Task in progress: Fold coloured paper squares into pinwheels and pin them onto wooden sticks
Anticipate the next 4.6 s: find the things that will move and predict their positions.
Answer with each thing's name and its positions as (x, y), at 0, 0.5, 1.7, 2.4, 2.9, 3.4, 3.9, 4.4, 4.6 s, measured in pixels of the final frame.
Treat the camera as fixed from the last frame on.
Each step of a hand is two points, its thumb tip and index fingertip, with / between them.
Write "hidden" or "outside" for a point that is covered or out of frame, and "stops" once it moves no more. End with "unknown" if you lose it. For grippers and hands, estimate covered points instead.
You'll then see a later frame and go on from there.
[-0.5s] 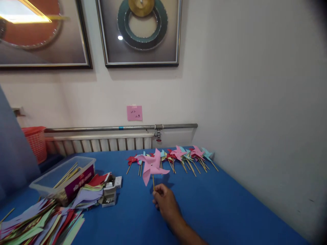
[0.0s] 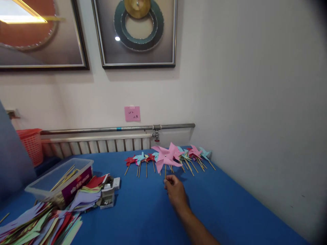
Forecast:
pink paper pinwheel on a stick: (166, 158) (162, 162) (150, 157) stops
right hand: (165, 179)/(164, 180) (164, 182)/(162, 183) (152, 170)/(152, 170) (137, 211)/(140, 226) (138, 208)/(144, 222) (141, 204)/(147, 217) stops

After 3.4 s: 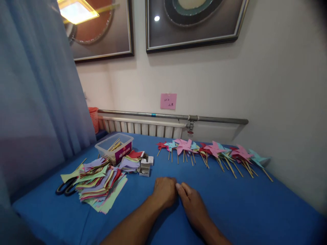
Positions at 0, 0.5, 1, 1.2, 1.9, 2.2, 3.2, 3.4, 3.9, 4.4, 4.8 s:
light green paper sheet: hidden hidden hidden hidden hidden hidden (119, 186) (124, 188) (180, 177) (178, 179) (177, 175)
left hand: (176, 186)/(174, 188) (149, 198)/(150, 204) (100, 207)/(100, 208) (97, 208)/(98, 211) (109, 202)/(108, 202) (102, 199)/(108, 193) (109, 197)/(110, 194) (127, 202)/(130, 203) (183, 199)/(186, 204) (170, 170)/(166, 174) (170, 170)/(166, 173)
right hand: (177, 183)/(182, 197) (175, 184)/(183, 196) (175, 184)/(182, 197) (174, 184)/(182, 196) (174, 183)/(181, 196) (174, 183)/(182, 196) (174, 184)/(181, 196) (173, 184)/(181, 196) (185, 176)/(180, 175) (183, 175)/(178, 173) (187, 172)/(188, 180)

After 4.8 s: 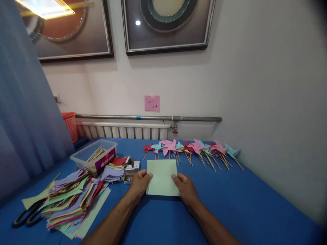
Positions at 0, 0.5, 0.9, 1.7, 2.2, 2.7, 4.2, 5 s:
light green paper sheet: (162, 178) (162, 177) (161, 176) (161, 175) (162, 179) (162, 181) (153, 192) (153, 193)
pile of coloured paper squares: (73, 201) (73, 201) (73, 201) (73, 201) (73, 201) (73, 201) (73, 194) (70, 193)
left hand: (155, 174)/(152, 176) (154, 174)/(152, 176) (155, 174)/(154, 174) (154, 173)/(154, 173) (155, 175)/(153, 176) (147, 182)/(146, 179) (87, 203)/(86, 190) (75, 201)/(86, 194)
right hand: (171, 173)/(173, 181) (171, 173)/(173, 181) (168, 176)/(168, 177) (168, 176)/(168, 178) (170, 172)/(167, 173) (166, 177)/(164, 178) (159, 189)/(156, 187) (159, 189)/(155, 186)

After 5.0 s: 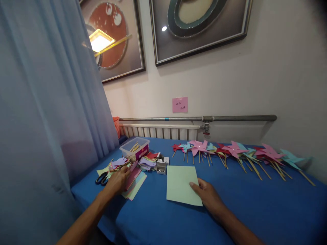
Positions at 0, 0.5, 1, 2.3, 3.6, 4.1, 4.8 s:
light green paper sheet: (183, 184) (148, 187) hidden hidden hidden hidden hidden
pile of coloured paper squares: (123, 171) (120, 172) (119, 169) (128, 179) stops
left hand: (125, 178)/(131, 175) (120, 174)/(128, 168) (118, 173)/(127, 168) (125, 193)/(129, 183) (134, 187)/(134, 181) (131, 186)/(133, 184) (134, 184)/(134, 189)
right hand: (188, 181)/(185, 180) (156, 184)/(155, 186) unknown

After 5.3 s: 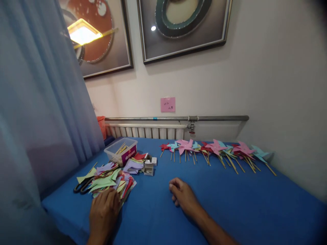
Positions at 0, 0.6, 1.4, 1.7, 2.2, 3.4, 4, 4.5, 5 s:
left hand: (117, 194)/(117, 192) (114, 196)/(116, 195) (108, 193)/(109, 193) (112, 203)/(112, 194) (109, 190)/(111, 188) (112, 187)/(114, 188) (113, 196)/(117, 191) (115, 197)/(117, 191) (113, 188)/(116, 189)
right hand: (169, 184)/(168, 186) (169, 183)/(168, 186) (168, 184)/(167, 186) (168, 184)/(167, 186) (168, 184)/(167, 186) (168, 184)/(167, 186) (168, 184)/(167, 187) (167, 184)/(167, 187) (161, 189)/(160, 193)

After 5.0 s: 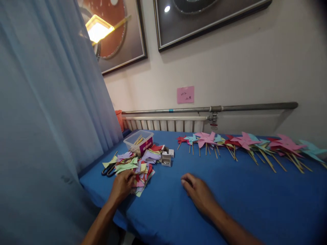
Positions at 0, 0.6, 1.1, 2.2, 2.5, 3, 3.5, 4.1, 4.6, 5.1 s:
pink paper square with diagonal cuts: (139, 182) (134, 180) hidden (169, 158) (187, 168) (203, 167) (201, 165) (203, 170) (205, 172) (206, 172)
left hand: (134, 175)/(137, 176) (134, 166)/(132, 169) (134, 164)/(132, 167) (137, 174)/(138, 175) (163, 173)/(160, 169) (202, 163)/(200, 165) (199, 162)/(197, 163) (195, 161)/(193, 163) (196, 162)/(194, 165) (196, 166)/(202, 171)
right hand: (181, 180)/(180, 184) (139, 182)/(138, 175) (140, 172)/(137, 168) (172, 158)/(172, 160) (191, 167)/(189, 166) (209, 162)/(207, 168) (209, 160)/(200, 160) (204, 164)/(200, 166) (203, 167)/(199, 167) (203, 166)/(199, 168)

